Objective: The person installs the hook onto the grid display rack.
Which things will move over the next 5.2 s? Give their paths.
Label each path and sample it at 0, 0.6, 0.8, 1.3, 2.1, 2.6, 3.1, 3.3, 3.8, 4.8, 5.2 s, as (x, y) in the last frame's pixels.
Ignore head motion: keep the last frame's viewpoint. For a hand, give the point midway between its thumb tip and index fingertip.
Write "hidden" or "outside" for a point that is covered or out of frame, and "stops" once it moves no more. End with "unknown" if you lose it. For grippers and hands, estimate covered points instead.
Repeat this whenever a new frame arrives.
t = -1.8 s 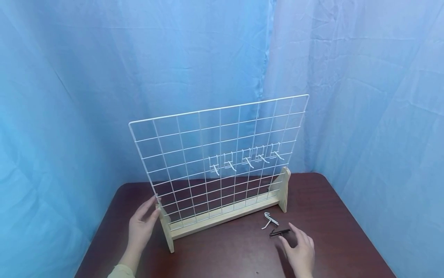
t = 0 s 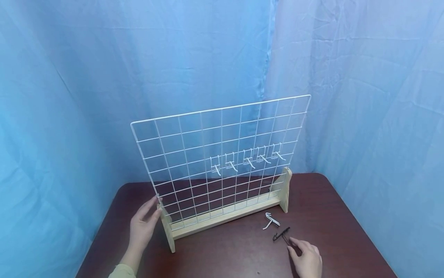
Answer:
black metal hook: (283, 235) (284, 235) (284, 236) (285, 236) (286, 235) (286, 228) (282, 218) (279, 212) (273, 200) (263, 178) (260, 177)
right hand: (292, 241) (294, 241) (295, 241) (297, 240) (296, 237) (296, 230) (293, 218) (291, 214) (286, 201) (276, 180) (271, 179)

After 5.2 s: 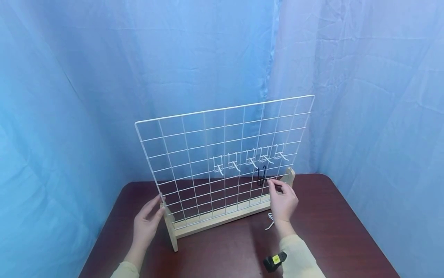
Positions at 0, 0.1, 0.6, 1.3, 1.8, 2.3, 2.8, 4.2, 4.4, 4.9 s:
right hand: (274, 179) (273, 179) (270, 185) (271, 207) (271, 221) (270, 227) (271, 228) (273, 231) (273, 232) (276, 227)

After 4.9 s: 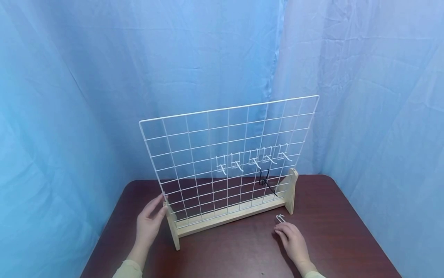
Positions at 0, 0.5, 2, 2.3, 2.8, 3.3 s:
white metal hook: (281, 220) (279, 216) (252, 181) (248, 178) (248, 181) (248, 182)
right hand: (278, 228) (278, 223) (256, 188) stops

